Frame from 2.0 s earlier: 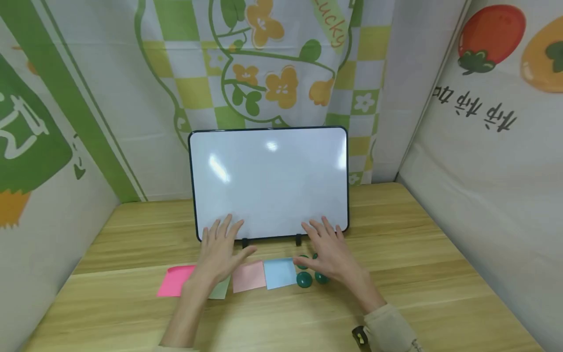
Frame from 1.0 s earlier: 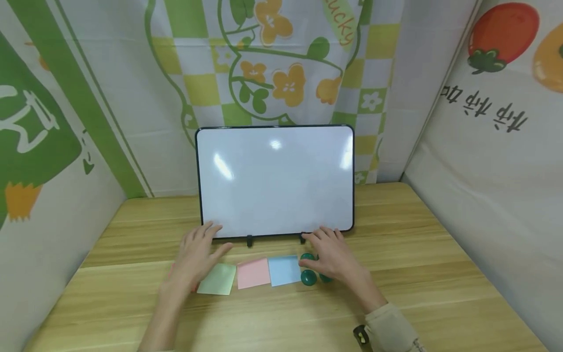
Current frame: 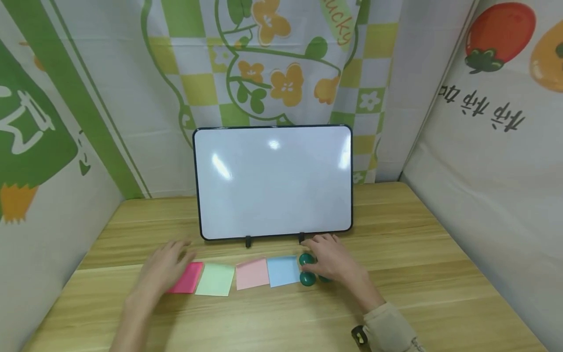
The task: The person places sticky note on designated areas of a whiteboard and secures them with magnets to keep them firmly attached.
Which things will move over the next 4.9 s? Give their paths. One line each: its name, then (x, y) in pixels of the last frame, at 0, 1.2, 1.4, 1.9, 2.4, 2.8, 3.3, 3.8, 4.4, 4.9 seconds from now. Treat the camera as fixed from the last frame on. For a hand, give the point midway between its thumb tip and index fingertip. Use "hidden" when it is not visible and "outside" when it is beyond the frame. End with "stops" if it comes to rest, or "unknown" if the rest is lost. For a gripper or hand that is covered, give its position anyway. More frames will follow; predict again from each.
hot pink sticky note: (186, 279) (186, 279) (186, 279) (185, 280) (190, 275) (192, 269) (204, 249) (219, 229) (223, 217) (218, 206)
round green magnet: (306, 260) (306, 260) (306, 260) (306, 261) (307, 258) (304, 251) (300, 240) (290, 229) (283, 219) (269, 208)
left hand: (189, 244) (179, 258) (177, 261) (173, 263) (173, 261) (175, 254) (185, 237) (200, 218) (214, 206) (219, 194)
right hand: (293, 254) (295, 256) (296, 257) (298, 257) (297, 257) (295, 249) (291, 239) (282, 228) (275, 220) (262, 208)

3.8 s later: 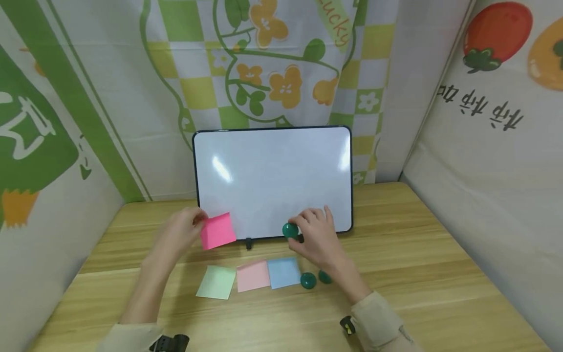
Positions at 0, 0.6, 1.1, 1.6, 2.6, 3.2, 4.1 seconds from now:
hot pink sticky note: (217, 231) (230, 219) (235, 207) (235, 199) (232, 193) (230, 193) (223, 193)
round green magnet: (290, 230) (283, 220) (270, 209) (261, 202) (248, 192) (241, 188) (228, 184)
left hand: (201, 221) (214, 208) (219, 196) (218, 188) (218, 182) (218, 182) (211, 180)
right hand: (282, 229) (275, 221) (262, 210) (254, 202) (241, 193) (235, 189) (223, 184)

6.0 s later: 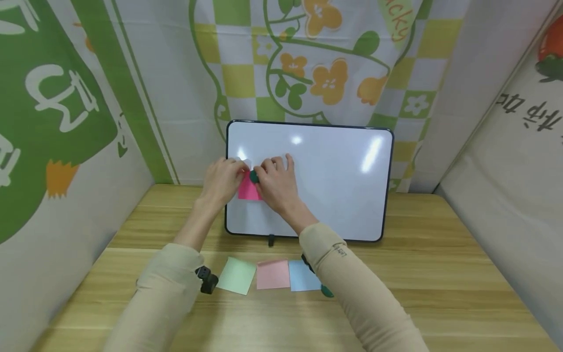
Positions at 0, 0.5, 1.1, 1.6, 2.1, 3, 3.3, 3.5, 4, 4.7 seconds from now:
left hand: (241, 171) (241, 171) (239, 175) (236, 179) (233, 191) (233, 217) (233, 222) (233, 226) (233, 234) (233, 246)
right hand: (250, 175) (250, 175) (253, 177) (266, 184) (280, 191) (302, 207) (307, 216) (310, 224) (316, 239) (335, 247)

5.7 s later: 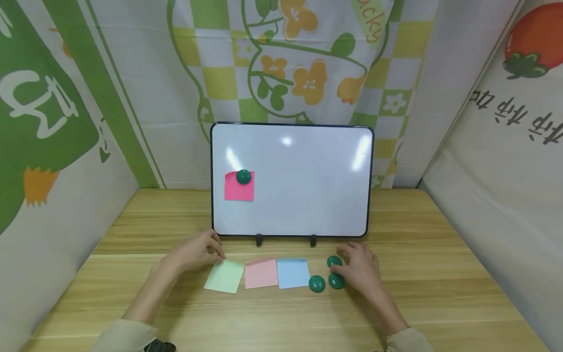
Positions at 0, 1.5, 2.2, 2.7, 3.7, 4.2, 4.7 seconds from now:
light green sticky note: (225, 276) (225, 265) (239, 245) (252, 233) (270, 210) (273, 203) (272, 201)
round green magnet: (334, 262) (334, 257) (329, 243) (323, 235) (303, 219) (295, 210) (288, 203)
left hand: (217, 258) (213, 249) (222, 230) (235, 219) (254, 197) (257, 192) (257, 190)
right hand: (326, 256) (325, 253) (320, 241) (314, 234) (294, 218) (288, 209) (280, 201)

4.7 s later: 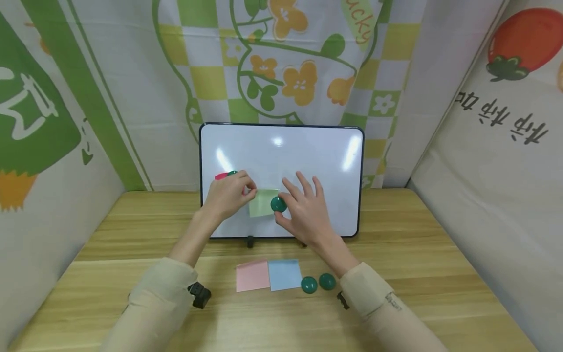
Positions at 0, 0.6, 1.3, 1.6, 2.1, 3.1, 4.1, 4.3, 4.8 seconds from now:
light green sticky note: (263, 202) (264, 199) (262, 194) (261, 192) stops
round green magnet: (279, 204) (275, 197) (269, 186) (267, 181) (266, 178) stops
left hand: (248, 191) (249, 187) (249, 182) (249, 179) (248, 177) (249, 174) (248, 177) (247, 179) (248, 186)
right hand: (271, 203) (268, 196) (263, 185) (262, 180) (260, 178) (259, 175) (258, 180) (258, 183) (267, 190)

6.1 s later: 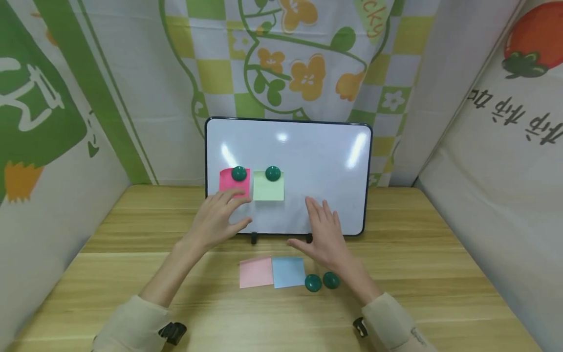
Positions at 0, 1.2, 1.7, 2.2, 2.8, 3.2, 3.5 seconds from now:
left hand: (244, 210) (246, 233) (245, 239) (247, 252) (242, 262) (239, 258) (237, 258)
right hand: (289, 218) (299, 248) (303, 260) (305, 274) (304, 280) stops

